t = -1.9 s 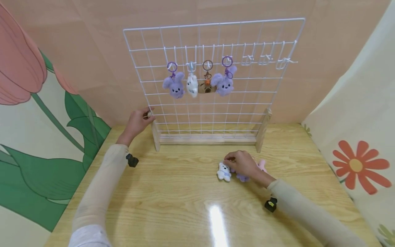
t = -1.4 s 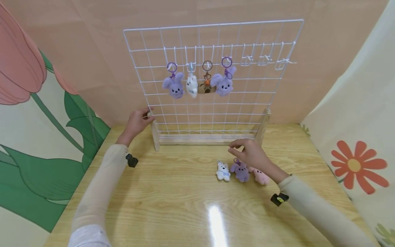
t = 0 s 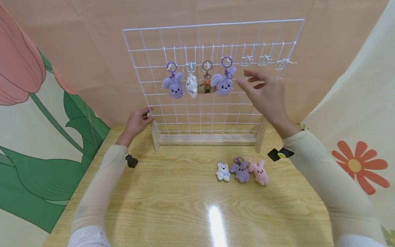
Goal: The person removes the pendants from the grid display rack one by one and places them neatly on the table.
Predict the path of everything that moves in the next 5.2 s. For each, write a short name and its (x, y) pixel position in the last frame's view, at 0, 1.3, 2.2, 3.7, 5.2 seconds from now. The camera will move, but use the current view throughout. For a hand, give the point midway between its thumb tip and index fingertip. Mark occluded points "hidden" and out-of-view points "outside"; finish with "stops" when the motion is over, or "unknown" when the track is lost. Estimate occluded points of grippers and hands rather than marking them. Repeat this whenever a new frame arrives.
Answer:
purple plush bunny keychain: (224, 84) (222, 85) (227, 88) (224, 117) (217, 154)
right hand: (247, 75) (235, 66) (239, 67) (237, 100) (228, 141)

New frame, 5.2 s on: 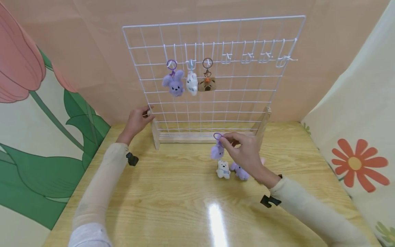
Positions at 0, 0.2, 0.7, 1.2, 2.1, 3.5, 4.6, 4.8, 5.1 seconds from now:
purple plush bunny keychain: (217, 152) (214, 155) (210, 167) (209, 176) (208, 175) (208, 171) stops
right hand: (228, 139) (226, 144) (221, 155) (219, 166) (216, 164) (216, 159) (224, 128) (225, 117) (224, 101)

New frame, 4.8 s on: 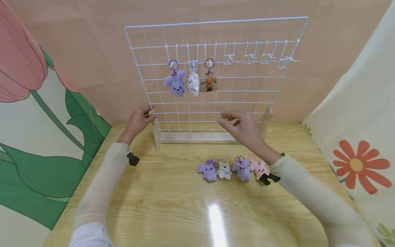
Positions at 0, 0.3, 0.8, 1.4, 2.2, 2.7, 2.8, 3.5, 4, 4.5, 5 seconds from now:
brown plush capybara keychain: (209, 85) (209, 85) (209, 85) (209, 85) (208, 84) (209, 84) (210, 85) (212, 94) (209, 105) (203, 121) (199, 137)
right hand: (226, 117) (226, 102) (224, 78) (220, 68) (219, 66) (221, 65) (221, 65) (223, 70) (218, 84) (213, 104) (210, 122)

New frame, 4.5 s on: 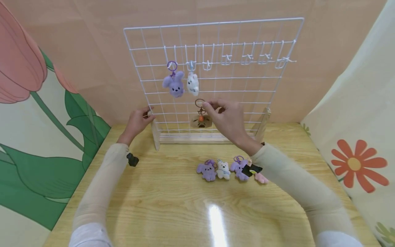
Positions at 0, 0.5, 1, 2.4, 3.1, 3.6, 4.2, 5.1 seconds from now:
brown plush capybara keychain: (201, 121) (198, 137) (196, 150) (188, 175) (188, 180) (189, 176) (189, 173) (188, 171)
right hand: (211, 104) (208, 122) (205, 136) (197, 165) (196, 168) (196, 163) (196, 160) (201, 156)

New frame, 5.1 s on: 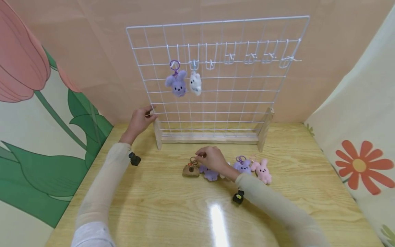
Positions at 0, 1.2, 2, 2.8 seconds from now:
right hand: (203, 156) (207, 97) (202, 71) (200, 67)

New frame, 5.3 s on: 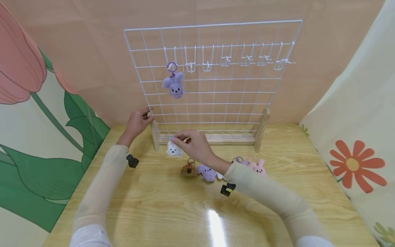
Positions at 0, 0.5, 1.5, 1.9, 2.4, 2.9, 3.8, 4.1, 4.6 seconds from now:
white plush bear keychain: (175, 149) (173, 161) (170, 177) (171, 176) (173, 174) stops
right hand: (179, 139) (177, 152) (175, 171) (176, 167) (179, 162) (182, 159) (184, 155) (183, 149) (185, 126)

